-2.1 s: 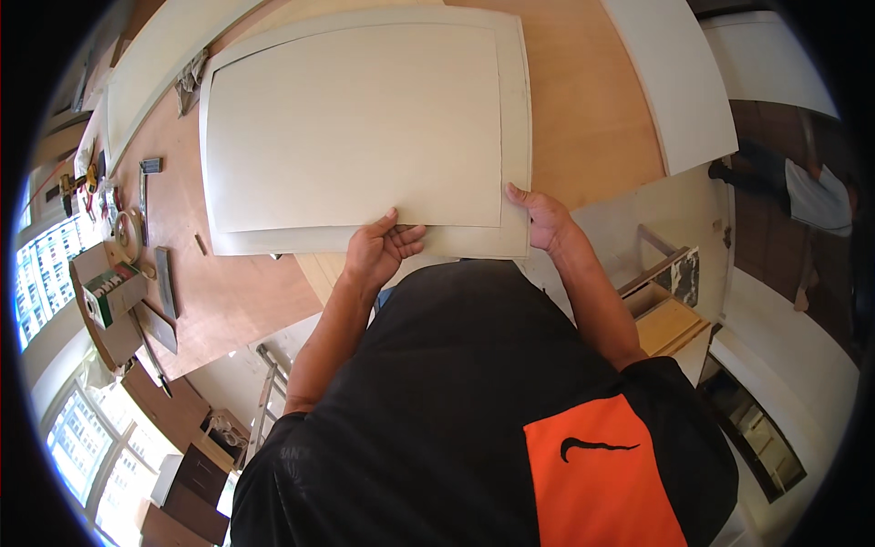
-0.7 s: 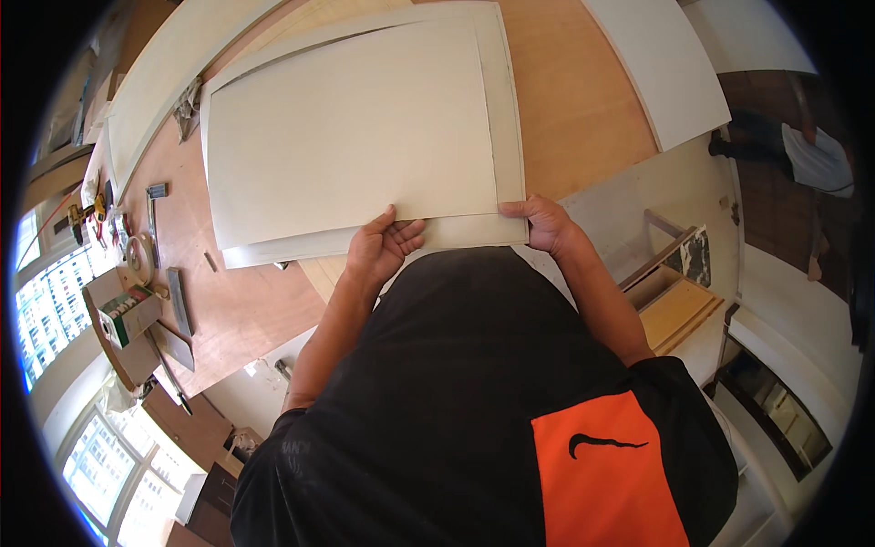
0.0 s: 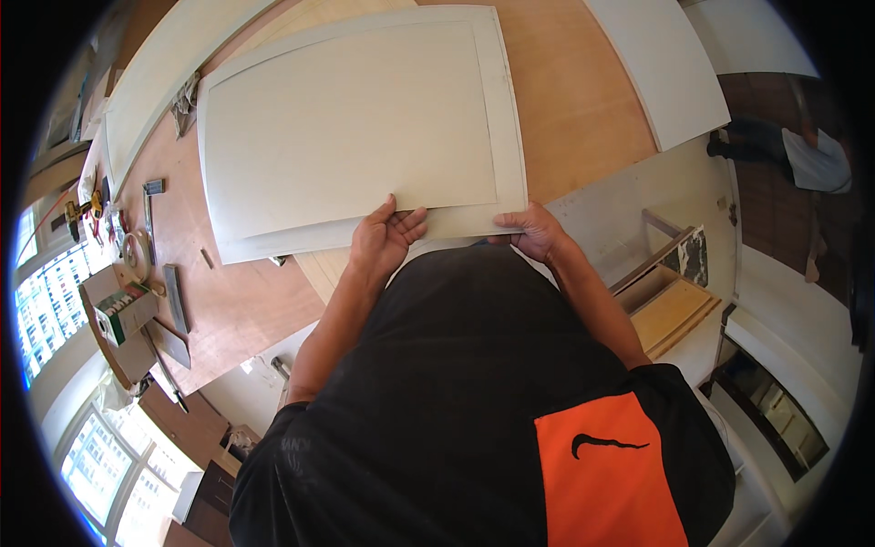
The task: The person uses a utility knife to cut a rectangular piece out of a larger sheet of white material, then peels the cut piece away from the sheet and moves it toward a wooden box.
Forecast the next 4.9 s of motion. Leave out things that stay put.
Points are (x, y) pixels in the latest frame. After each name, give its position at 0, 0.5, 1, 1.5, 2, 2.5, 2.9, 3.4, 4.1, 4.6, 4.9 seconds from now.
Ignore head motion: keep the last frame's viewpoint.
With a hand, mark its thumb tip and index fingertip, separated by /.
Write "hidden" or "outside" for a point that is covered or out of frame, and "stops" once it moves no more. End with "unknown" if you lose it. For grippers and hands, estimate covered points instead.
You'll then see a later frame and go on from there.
white laminate sheet with scored rectangle: (353, 130) (375, 121) (384, 122) (387, 116) (391, 111) (371, 115) (357, 131) (370, 118) (397, 128) (358, 126) (367, 108)
left hand: (389, 196)/(403, 198) (415, 183)/(429, 184) (430, 187)/(441, 189) (402, 170)/(429, 184) (397, 164)/(423, 174) (394, 173)/(414, 178) (408, 205)/(427, 216) (413, 195)/(425, 205) (320, 230)/(309, 237) (282, 185)/(280, 169) (241, 145)/(249, 133)
right hand: (497, 216)/(488, 202) (515, 189)/(509, 180) (518, 177)/(520, 175) (518, 177)/(516, 160) (517, 166)/(514, 144) (509, 174)/(499, 159) (517, 205)/(507, 194) (501, 232)/(501, 223) (543, 251)/(531, 250) (495, 253)/(490, 247) (456, 248)/(449, 244)

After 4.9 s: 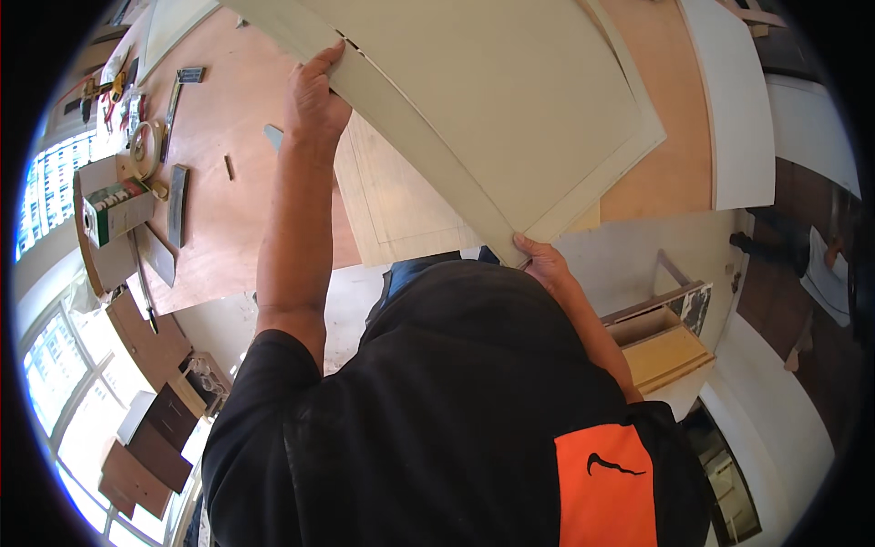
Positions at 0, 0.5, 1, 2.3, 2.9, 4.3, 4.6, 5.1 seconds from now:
white laminate sheet with scored rectangle: (492, 62) (460, 64) (478, 21) (501, 56) stops
metal utility knife: (275, 138) (275, 138) (275, 138) (435, 181) (438, 172) (438, 177) (431, 172) (434, 166)
left hand: (333, 44)/(344, 35) (380, 99)/(384, 75) (293, 41)/(314, 40) (440, 175)/(433, 185) (444, 170)/(438, 180) (444, 178)/(436, 188) (437, 172)/(430, 182) (441, 166)/(433, 177)
right hand: (516, 235)/(505, 228) (546, 261)/(536, 243) (497, 211)/(484, 211) unknown

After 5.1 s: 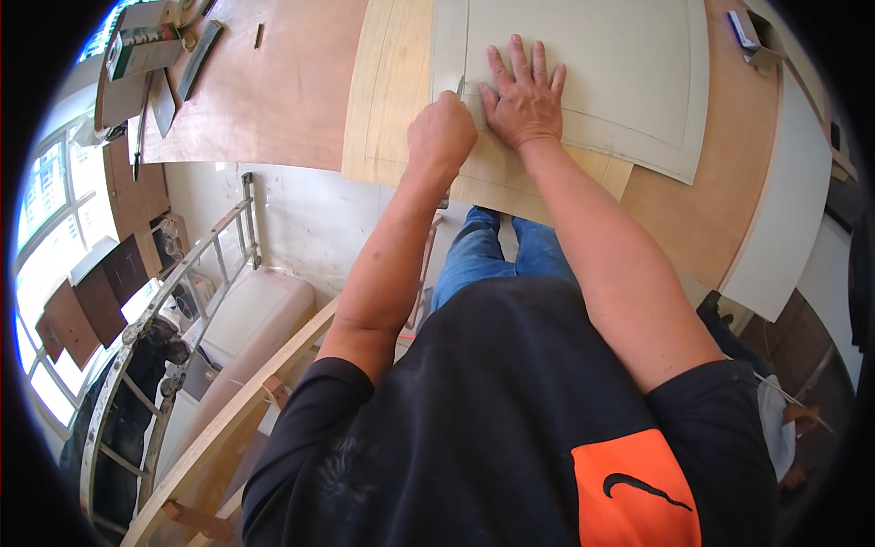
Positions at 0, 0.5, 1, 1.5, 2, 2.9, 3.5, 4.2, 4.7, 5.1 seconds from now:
metal utility knife: (457, 104) (445, 105) (455, 106) (456, 111) (454, 99) (453, 94) (458, 103) (457, 114) (454, 115) (401, 119)
left hand: (464, 107)/(452, 116) (456, 108)/(444, 117) (458, 110)/(450, 115) (461, 116)/(450, 124) (459, 103)/(448, 111) (459, 95)/(446, 105) (461, 111)/(451, 117) (461, 117)/(448, 128) (459, 123)/(446, 132) (416, 117)/(403, 129)

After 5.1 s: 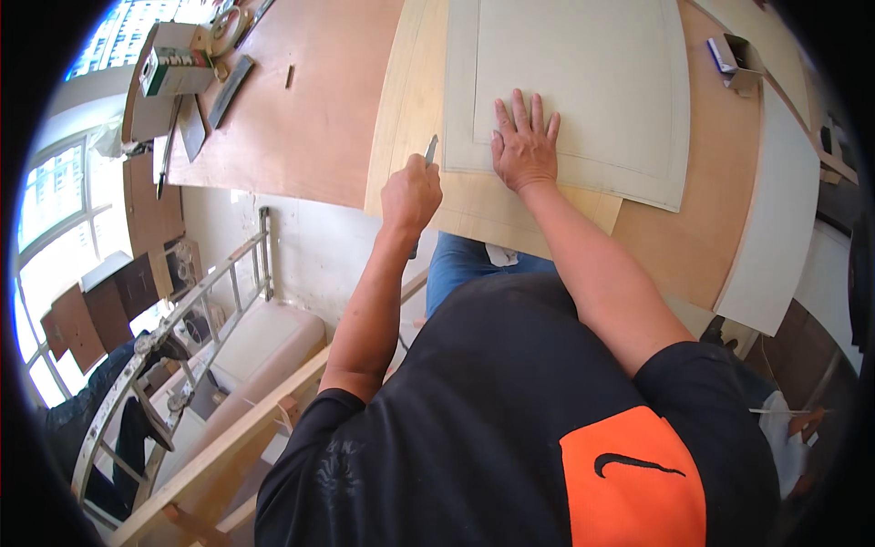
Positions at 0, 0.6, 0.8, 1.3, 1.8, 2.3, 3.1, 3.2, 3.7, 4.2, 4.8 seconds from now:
white laminate sheet with scored rectangle: (574, 62) (548, 50) (529, 36) (553, 25) (606, 48) (659, 42) (652, 50) (652, 50) (665, 41) (639, 46) (611, 20)
metal utility knife: (427, 167) (421, 152) (432, 155) (435, 159) (423, 119) (435, 118) stops
left hand: (436, 165)/(424, 175) (440, 136)/(433, 142) (448, 135)/(446, 142) (471, 142)/(469, 139) (435, 125)/(420, 117) (505, 126)/(509, 130) (539, 135)/(556, 143) (540, 132)/(556, 142) (522, 142)/(523, 131) (529, 136)/(524, 135) (525, 149)/(526, 146)
right hand: (498, 134)/(501, 103) (573, 172)/(619, 189) (592, 164)/(622, 194) (585, 188)/(580, 200) (565, 178)/(556, 168) (571, 187)/(572, 164) (561, 189)/(559, 164) (560, 189)/(558, 163) (550, 191)/(547, 156) (524, 188)/(521, 160) (530, 192)/(525, 176)

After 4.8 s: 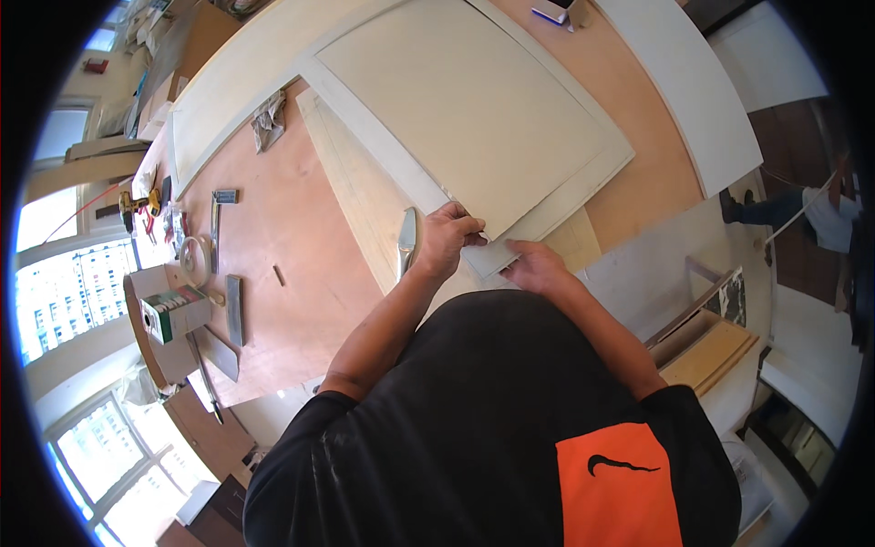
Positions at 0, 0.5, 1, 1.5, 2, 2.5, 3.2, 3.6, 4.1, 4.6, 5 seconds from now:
white laminate sheet with scored rectangle: (459, 112) (455, 114) (453, 113) (459, 113) (464, 114) (438, 125) (456, 123) stops
metal utility knife: (406, 246) (406, 246) (382, 243) (424, 227) (273, 192) (390, 230) (388, 227) (395, 228) (377, 230) (383, 234) (377, 228)
left hand: (480, 221)/(479, 217) (459, 235)/(457, 217) (399, 253)/(387, 251) (424, 244)/(421, 225) (280, 199)/(271, 197) (407, 225)/(402, 228) (404, 212)/(400, 217) (419, 228)/(415, 224) (395, 221)/(390, 220) (398, 227)/(396, 231) (391, 216)/(391, 220)
right hand: (507, 244)/(495, 235) (512, 213)/(502, 225) (509, 210)/(505, 216) (512, 215)/(509, 221) (518, 223)/(514, 229) (435, 250)/(430, 264) (547, 188)/(531, 178) (529, 194)/(529, 195) (521, 208)/(521, 198) (538, 204)/(533, 195) (534, 223)/(535, 228)

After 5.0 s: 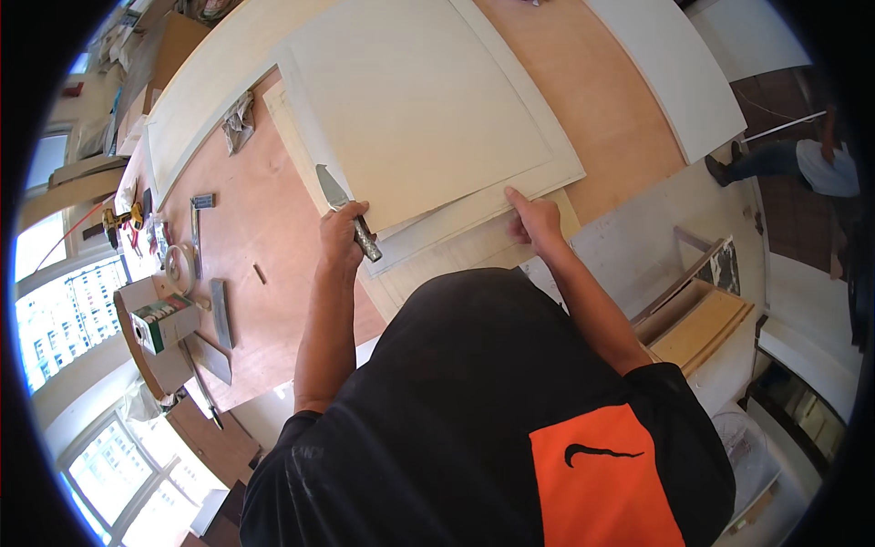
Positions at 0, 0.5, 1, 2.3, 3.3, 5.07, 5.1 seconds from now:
white laminate sheet with scored rectangle: (418, 107) (415, 103) (378, 130) (376, 138) (384, 157) (424, 190) (427, 189)
metal utility knife: (349, 213) (357, 217) (329, 239) (467, 244) (425, 277) (333, 328) (333, 324)
left hand: (363, 201)/(363, 205) (369, 206)/(367, 208) (332, 225)/(335, 225) (470, 245)/(467, 253) (442, 281)/(430, 288) (344, 337)/(336, 332) (342, 334)/(333, 328)
right hand: (511, 198)/(513, 204) (408, 219)/(409, 195) (374, 221)/(339, 206) (319, 227)/(301, 217) (467, 204)/(448, 163) (572, 205)/(572, 206) (576, 215)/(576, 216)

